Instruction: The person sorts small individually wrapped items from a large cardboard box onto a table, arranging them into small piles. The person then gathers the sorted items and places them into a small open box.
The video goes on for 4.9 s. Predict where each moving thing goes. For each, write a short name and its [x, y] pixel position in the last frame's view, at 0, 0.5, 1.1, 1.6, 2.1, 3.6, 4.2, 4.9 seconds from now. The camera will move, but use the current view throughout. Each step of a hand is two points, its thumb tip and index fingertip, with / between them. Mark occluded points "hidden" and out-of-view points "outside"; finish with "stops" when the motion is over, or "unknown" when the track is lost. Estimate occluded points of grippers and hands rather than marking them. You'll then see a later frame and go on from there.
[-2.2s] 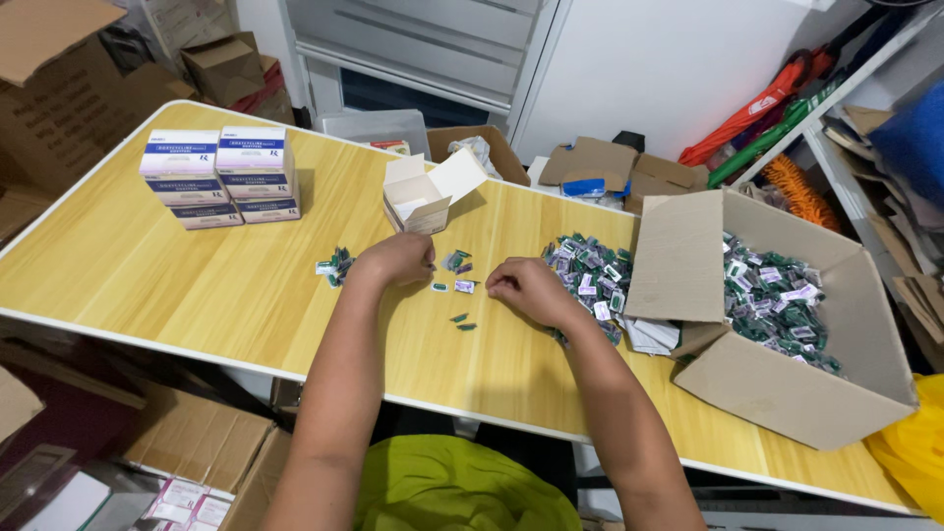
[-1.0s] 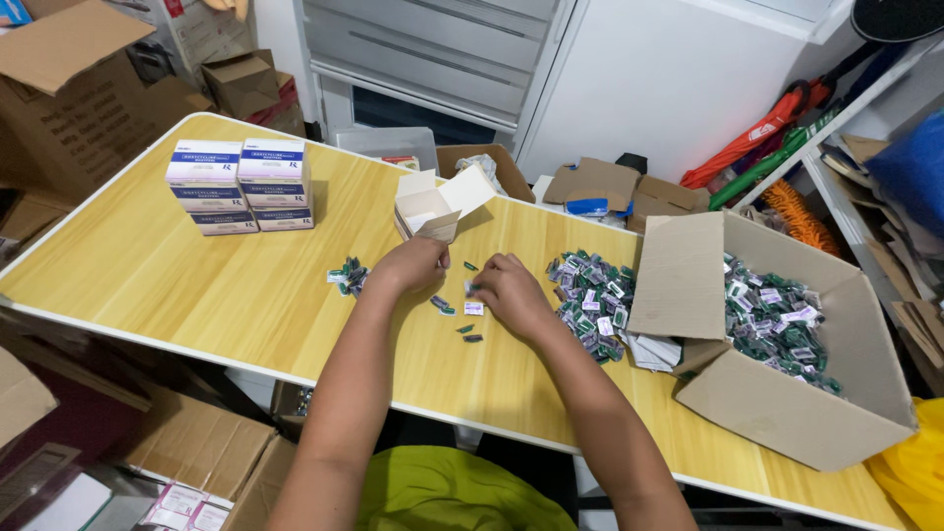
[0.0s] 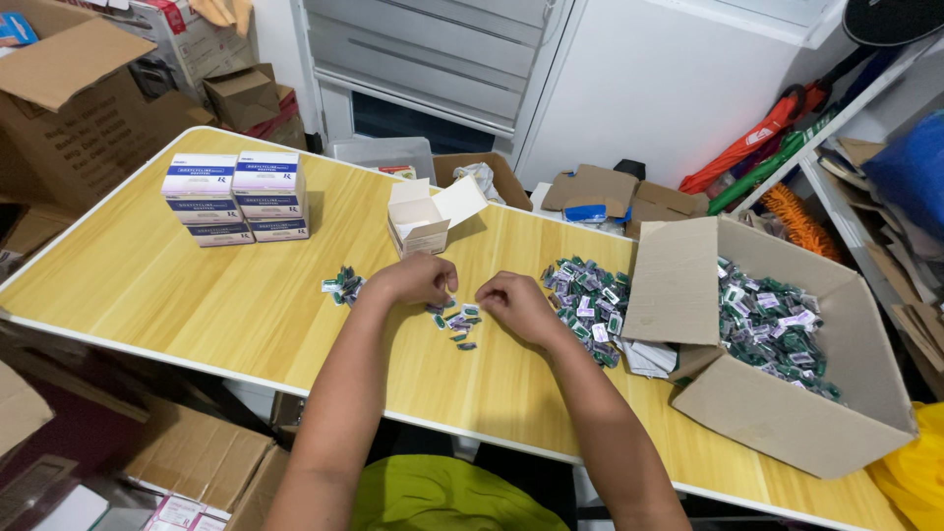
left hand: [443, 301]/[446, 290] [443, 273]/[442, 269] [432, 327]/[430, 298] [437, 316]/[433, 301] [438, 304]/[434, 284] [512, 246]/[499, 244] [500, 278]/[500, 274] [522, 322]/[527, 307]
right hand: [485, 305]/[481, 300] [464, 311]/[458, 307] [464, 302]/[461, 293] [464, 299]/[462, 288] [467, 335]/[474, 318] [569, 282]/[568, 277] [540, 299]/[533, 292] [549, 301]/[553, 294]

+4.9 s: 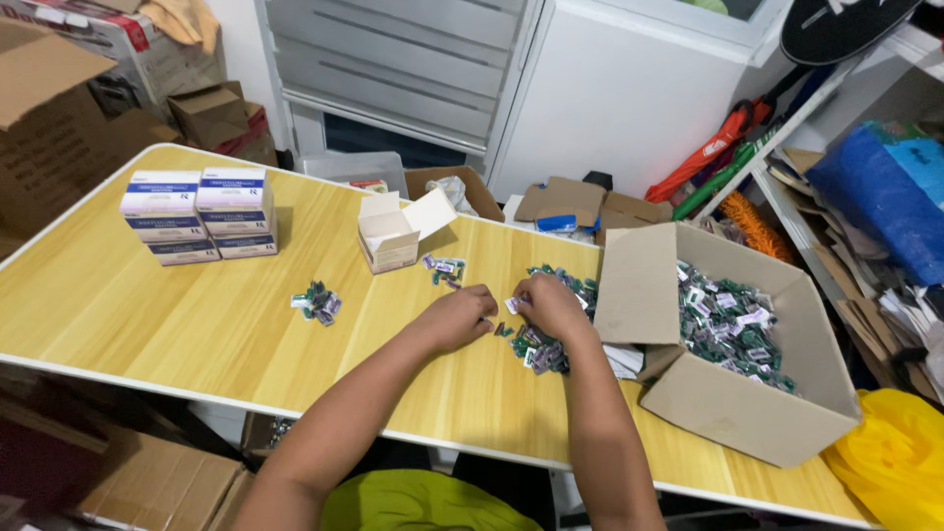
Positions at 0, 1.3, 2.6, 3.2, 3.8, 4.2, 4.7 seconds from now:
white-backed capsule packet: [512, 305] hidden [434, 343] stops
left hand: [490, 330]/[494, 315] [431, 332]/[424, 320] [429, 326]/[426, 315] [432, 326]/[426, 313] [456, 307]/[432, 292] [455, 296]/[431, 283] [446, 288]/[432, 281]
right hand: [516, 309]/[520, 301] [511, 337]/[503, 318] [503, 308]/[505, 302] [495, 311]/[491, 304] [512, 296]/[511, 293] [509, 275]/[508, 274] [470, 317]/[466, 311]

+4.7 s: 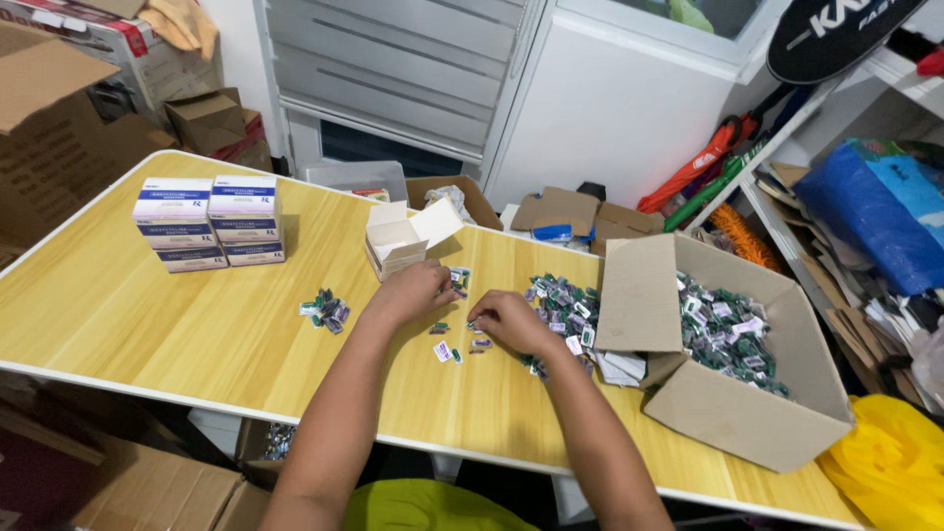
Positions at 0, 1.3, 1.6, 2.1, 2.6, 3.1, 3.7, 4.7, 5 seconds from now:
white-backed capsule packet: [443, 351] [453, 364] [465, 372] stops
white-backed capsule packet: hidden hidden hidden hidden [531, 297] [528, 295] [463, 317] [395, 362] [395, 362]
left hand: [456, 297]/[442, 290] [437, 303]/[430, 300] [439, 331]/[433, 321] [444, 297]/[433, 297] [445, 299]/[433, 297] [446, 299]/[432, 298] [430, 303]/[426, 303] [405, 297]/[387, 312] [406, 296]/[387, 313]
right hand: [478, 327]/[474, 320] [459, 362]/[452, 353] [488, 324]/[484, 316] [521, 289]/[512, 282] [548, 284]/[545, 280] [527, 301]/[524, 290] [461, 325]/[462, 313] [436, 330]/[433, 324] [443, 346]/[442, 332]

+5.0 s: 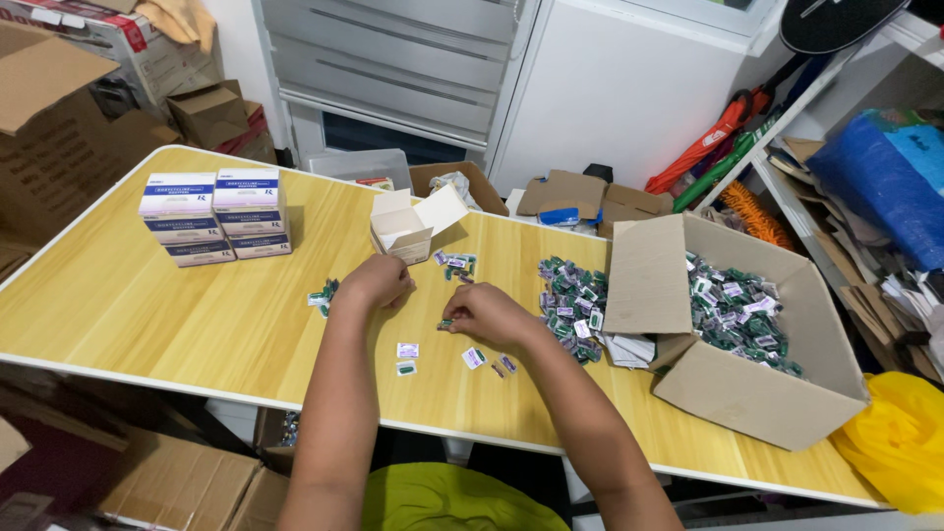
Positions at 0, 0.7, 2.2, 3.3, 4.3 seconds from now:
green capsule packet: [445, 324] [432, 346] hidden hidden hidden
left hand: [412, 283]/[394, 301] [415, 285]/[393, 302] [416, 284]/[396, 301] [415, 281]/[407, 287] [504, 301]/[492, 294]
right hand: [451, 331]/[449, 318] [485, 335]/[477, 318] [435, 361]/[426, 337] [404, 396]/[388, 323] [530, 284]/[520, 281]

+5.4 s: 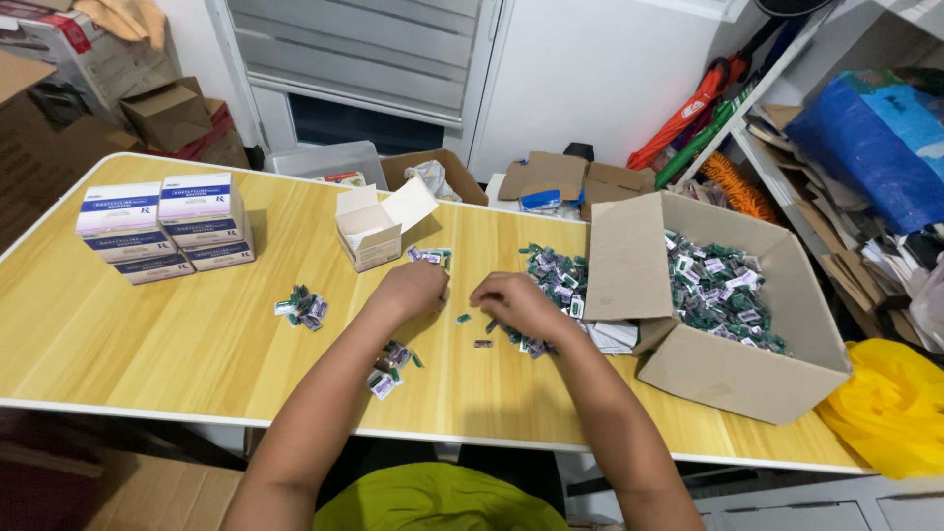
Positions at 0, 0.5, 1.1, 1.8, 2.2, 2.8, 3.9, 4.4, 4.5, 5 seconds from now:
purple-printed capsule packet: [491, 326] [491, 326] [488, 326] [459, 325] stops
left hand: [436, 305]/[434, 296] [463, 321]/[452, 305] [451, 314]/[458, 311] [445, 312]/[450, 308] [449, 307]/[451, 308] [450, 306]/[452, 307] [459, 306]/[457, 301] [464, 300]/[456, 299] stops
right hand: [484, 307]/[477, 303] [492, 306]/[488, 301] [487, 338]/[484, 320] [494, 298]/[491, 288] [520, 297]/[524, 293] [496, 298]/[497, 291] [519, 275]/[517, 267] [513, 302]/[516, 294] [511, 284]/[516, 279] [515, 272]/[513, 272]

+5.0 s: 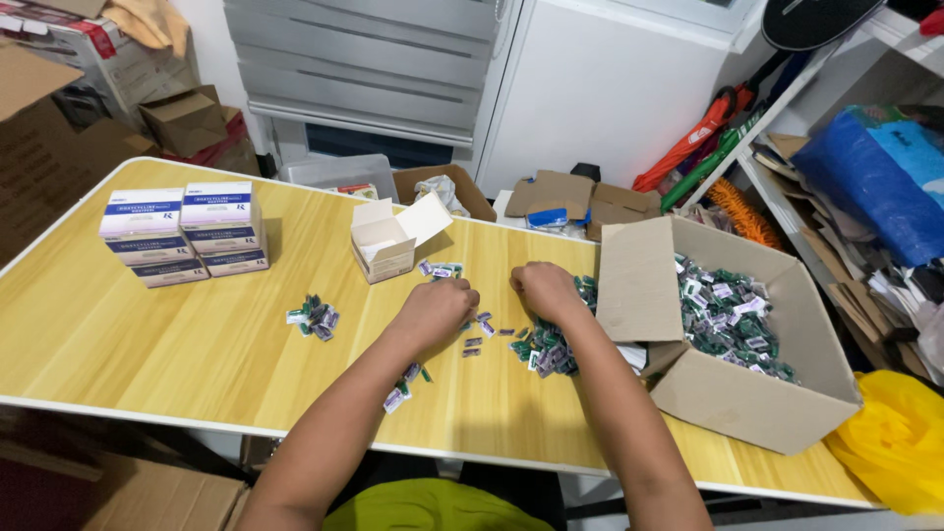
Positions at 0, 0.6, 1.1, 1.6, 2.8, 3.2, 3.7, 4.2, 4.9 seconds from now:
left hand: [471, 311]/[465, 310] [465, 312]/[462, 309] [455, 297]/[451, 293] [451, 301]/[453, 296] [448, 322]/[448, 319] [447, 323]/[446, 320] [449, 339]/[447, 335] [450, 341]/[446, 337] [465, 325]/[465, 316]
right hand: [525, 289]/[523, 289] [514, 277]/[514, 269] [522, 296]/[506, 275] [503, 298]/[504, 290] [479, 348]/[477, 329] [483, 348]/[480, 342] [522, 308]/[519, 303] [491, 310]/[488, 302] [486, 313]/[484, 305]

